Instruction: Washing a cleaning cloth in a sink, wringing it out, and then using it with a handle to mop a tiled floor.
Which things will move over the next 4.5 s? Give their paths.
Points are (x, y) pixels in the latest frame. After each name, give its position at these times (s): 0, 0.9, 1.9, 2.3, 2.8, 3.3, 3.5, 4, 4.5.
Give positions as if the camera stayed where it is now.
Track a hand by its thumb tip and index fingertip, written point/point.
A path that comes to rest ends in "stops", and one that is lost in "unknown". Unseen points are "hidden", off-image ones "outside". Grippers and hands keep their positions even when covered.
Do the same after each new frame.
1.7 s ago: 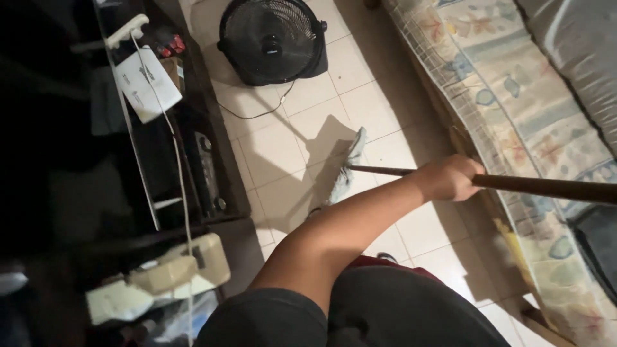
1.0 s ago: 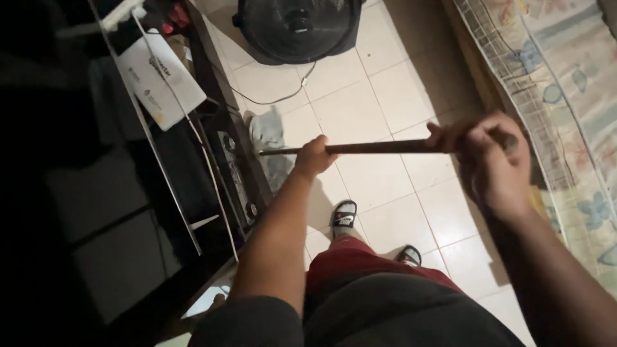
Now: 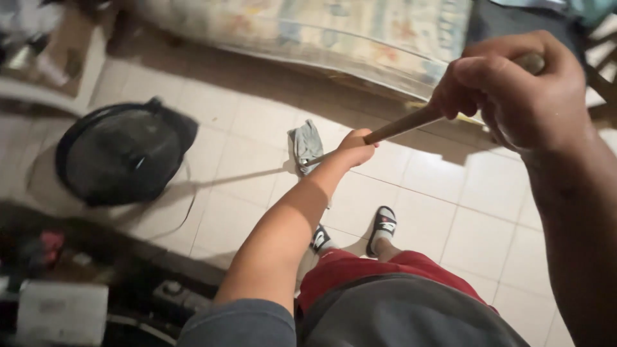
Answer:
wooden mop handle: (390, 130) (524, 154) (285, 242) (318, 256) (506, 270) outside outside (506, 162) (310, 122)
grey cleaning cloth: (308, 149) (427, 168) (214, 244) (251, 253) (429, 267) outside (610, 265) (396, 143) (248, 88)
left hand: (367, 146)/(378, 147) (457, 164)/(464, 169) (267, 240)/(269, 236) (289, 252)/(292, 255) (433, 253)/(434, 257) (579, 272)/(575, 274) (589, 265)/(587, 272) (434, 153)/(434, 157) (287, 127)/(290, 115)
right hand: (460, 64)/(467, 99) outside (329, 254)/(333, 274) (377, 279)/(384, 299) outside outside outside outside (356, 124)/(351, 131)

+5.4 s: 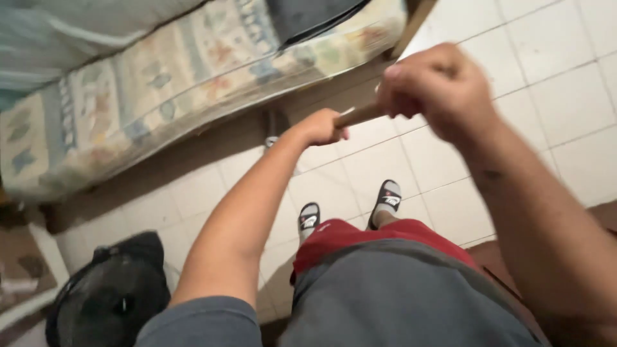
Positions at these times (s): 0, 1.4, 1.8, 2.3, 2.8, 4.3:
wooden mop handle: (355, 117) (348, 130) (235, 208) (290, 212) (550, 169) (346, 317)
grey cleaning cloth: (276, 135) (263, 174) (167, 223) (224, 228) (444, 188) (279, 341)
left hand: (336, 134)/(348, 138) (333, 148)/(339, 150) (244, 213)/(235, 199) (287, 212)/(284, 207) (493, 167)/(488, 170) (328, 304)/(327, 296)
right hand: (383, 72)/(383, 107) (418, 62)/(434, 98) (236, 199)/(258, 218) (305, 218)/(316, 240) outside outside

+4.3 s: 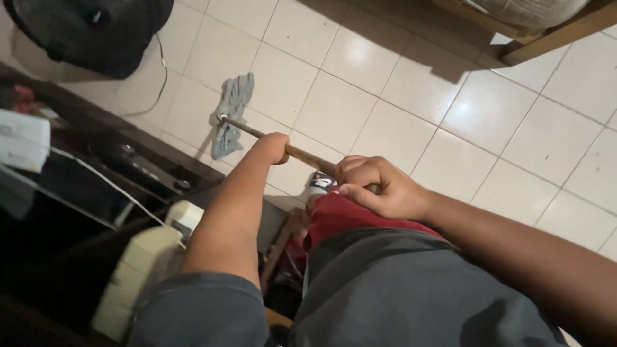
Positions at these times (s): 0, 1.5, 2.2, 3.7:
wooden mop handle: (301, 156) outside outside hidden
grey cleaning cloth: (232, 116) outside outside (531, 317)
left hand: (280, 158)/(283, 155) (573, 227)/(568, 230) outside (400, 306)/(378, 294)
right hand: (335, 189)/(359, 207) outside outside (410, 45)/(392, 37)

